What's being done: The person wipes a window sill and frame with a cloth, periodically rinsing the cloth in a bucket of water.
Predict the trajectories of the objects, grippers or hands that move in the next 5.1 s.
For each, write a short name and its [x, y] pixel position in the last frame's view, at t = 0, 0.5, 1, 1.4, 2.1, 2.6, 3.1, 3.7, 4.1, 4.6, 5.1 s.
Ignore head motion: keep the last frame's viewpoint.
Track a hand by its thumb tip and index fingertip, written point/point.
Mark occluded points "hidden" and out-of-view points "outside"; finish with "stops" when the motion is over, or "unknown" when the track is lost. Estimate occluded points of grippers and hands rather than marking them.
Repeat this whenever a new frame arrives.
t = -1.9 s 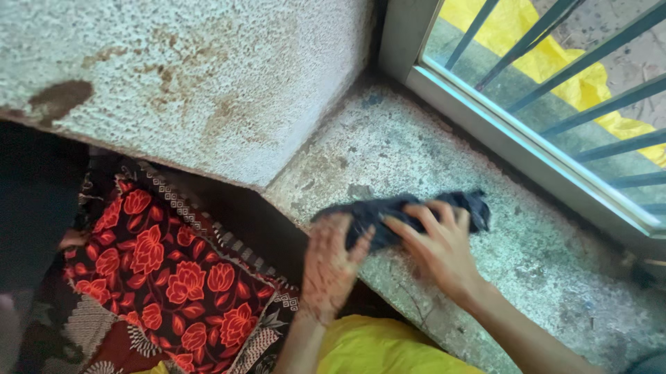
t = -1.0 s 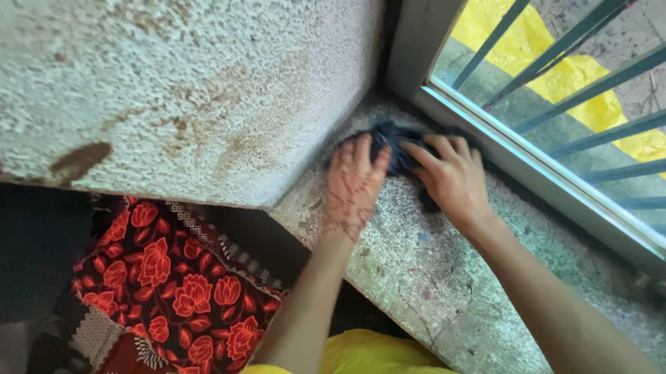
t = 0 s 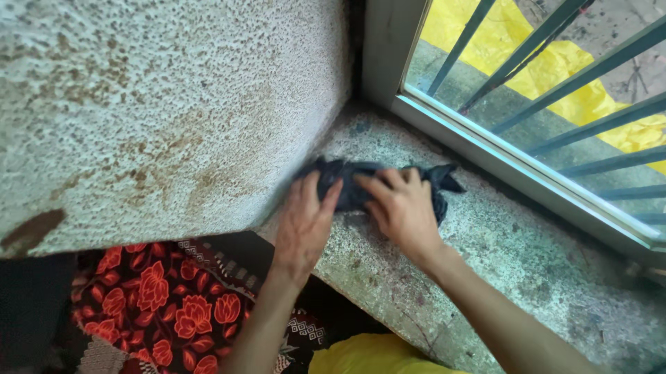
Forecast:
black cloth: [369, 185] [428, 267] [624, 347] outside outside outside outside outside outside outside outside
left hand: [326, 204]/[338, 176] [400, 310]/[410, 275] [576, 360]/[612, 323] unknown
right hand: [370, 203]/[360, 179] [447, 295]/[432, 265] [634, 372]/[635, 324] outside outside outside outside outside outside outside outside

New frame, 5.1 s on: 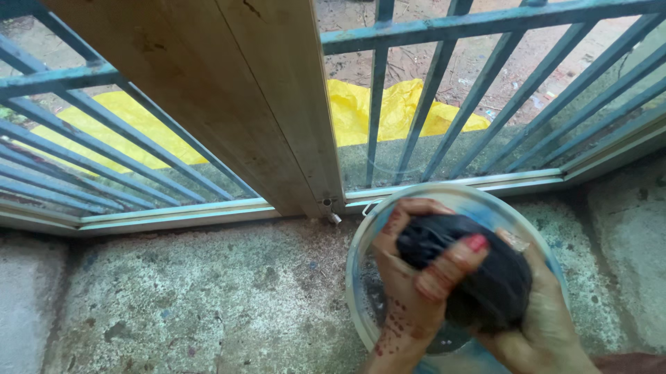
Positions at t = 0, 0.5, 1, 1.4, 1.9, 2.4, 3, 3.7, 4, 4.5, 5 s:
black cloth: [473, 272] [460, 281] [449, 310] [444, 296] [368, 284] [179, 300] [185, 286] [120, 254] [176, 303] [200, 251] [201, 255]
left hand: [480, 241]/[450, 217] [424, 232]/[437, 243] [447, 244]/[472, 262] [441, 239]/[460, 251] [293, 240]/[305, 209] [81, 287]/[91, 252] [92, 305]/[104, 281] [22, 300]/[41, 286] [118, 301]/[126, 279] [202, 266]/[173, 240] [192, 268]/[181, 250]
right hand: [512, 230]/[479, 231] [472, 259]/[467, 249] [435, 319]/[439, 309] [430, 304]/[438, 289] [410, 313]/[418, 219] [243, 300]/[261, 278] [230, 252]/[247, 244] [241, 233]/[241, 215] [218, 289]/[222, 258] [203, 292]/[202, 251] [205, 291]/[203, 257]

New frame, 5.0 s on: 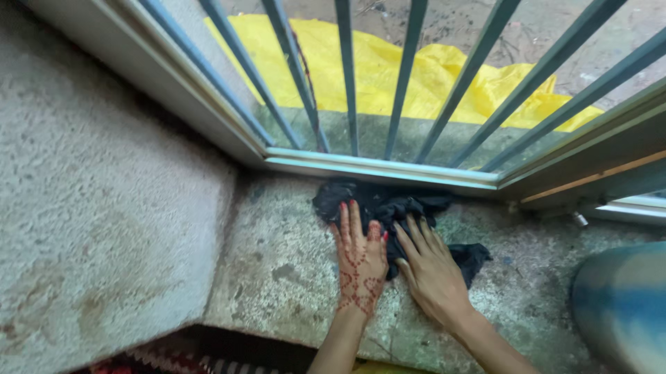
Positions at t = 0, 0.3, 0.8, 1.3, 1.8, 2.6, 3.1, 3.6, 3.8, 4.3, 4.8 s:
black cloth: [393, 218] [413, 263] [445, 230] [457, 280] [317, 265] [386, 266] [340, 270] [492, 286] [487, 257] [410, 226] [373, 245]
left hand: [381, 230]/[367, 207] [408, 289]/[395, 269] [434, 247]/[432, 239] [453, 315]/[444, 301] [307, 289]/[295, 268] [373, 295]/[368, 282] [335, 300]/[322, 284] [495, 328]/[485, 311] [478, 288]/[471, 277] [385, 229]/[382, 207] [356, 272]/[350, 251]
right hand: [396, 259]/[398, 222] [424, 329]/[425, 286] [454, 267]/[461, 236] [461, 338]/[469, 299] [333, 311]/[327, 269] [389, 319]/[392, 281] [367, 316]/[356, 282] [499, 361]/[508, 327] [479, 316]/[492, 285] [399, 257]/[410, 228] [390, 301]/[386, 269]

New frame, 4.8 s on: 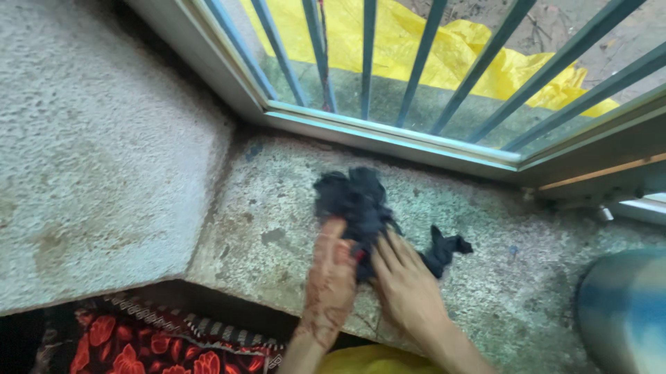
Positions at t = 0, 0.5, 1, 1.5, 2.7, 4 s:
black cloth: [366, 220] [472, 214] [396, 192] [355, 223] outside [661, 343]
blue and white plastic bucket: [624, 317] [624, 317] [624, 317] [624, 317] [624, 317] [638, 326]
left hand: [345, 246]/[342, 225] [466, 248]/[462, 230] [359, 184]/[358, 166] [343, 230]/[334, 223] outside [569, 311]/[568, 250]
right hand: [378, 280]/[378, 247] [456, 275]/[473, 251] [376, 232]/[386, 205] [372, 264]/[370, 232] outside outside

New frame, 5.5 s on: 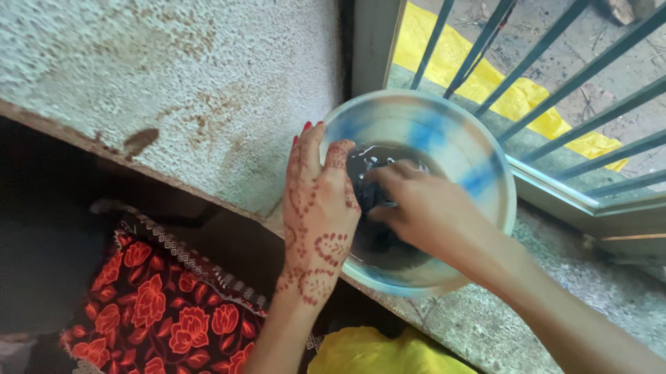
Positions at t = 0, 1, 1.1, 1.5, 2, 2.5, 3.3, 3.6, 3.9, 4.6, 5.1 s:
black cloth: [375, 195] [422, 191] [411, 180] [422, 148] [405, 177] [397, 172] [399, 172] [400, 175] [399, 180] [439, 182] outside
left hand: [340, 178]/[346, 139] [431, 210]/[398, 128] [424, 192]/[386, 131] [480, 142]/[425, 83] [366, 119]/[374, 115] [356, 123]/[354, 121] [366, 143]/[350, 130] [373, 135]/[385, 144] [389, 135]/[404, 146] [435, 140]/[438, 152] outside
right hand: [378, 216]/[375, 179] [417, 170]/[409, 145] [444, 133]/[415, 131] [452, 134]/[394, 159] [449, 132]/[414, 138] [459, 126]/[419, 143] [436, 139]/[445, 143] [416, 156]/[427, 145] [390, 219]/[401, 192] [429, 190]/[458, 180] outside

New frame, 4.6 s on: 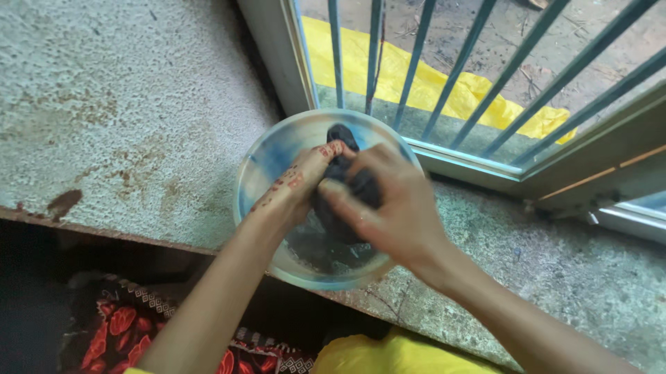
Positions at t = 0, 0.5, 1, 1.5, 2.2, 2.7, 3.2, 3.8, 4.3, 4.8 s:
black cloth: [349, 187] [572, 202] outside [597, 274] [555, 238] [541, 280] [547, 254] [504, 254] [572, 283] [502, 305]
left hand: [347, 152]/[355, 161] [552, 135]/[543, 124] [594, 110]/[618, 115] [531, 203]/[518, 202] [523, 242]/[531, 214] [508, 286]/[524, 267] [514, 254]/[527, 242] [471, 267]/[476, 242] [548, 289]/[554, 272] [491, 307]/[488, 283]
right hand: [326, 195]/[354, 181] [653, 217]/[620, 224] outside outside [560, 257]/[576, 223] [546, 308]/[559, 274] [555, 278]/[567, 252] [513, 278]/[523, 245] [583, 313]/[596, 280] [511, 325]/[524, 299]

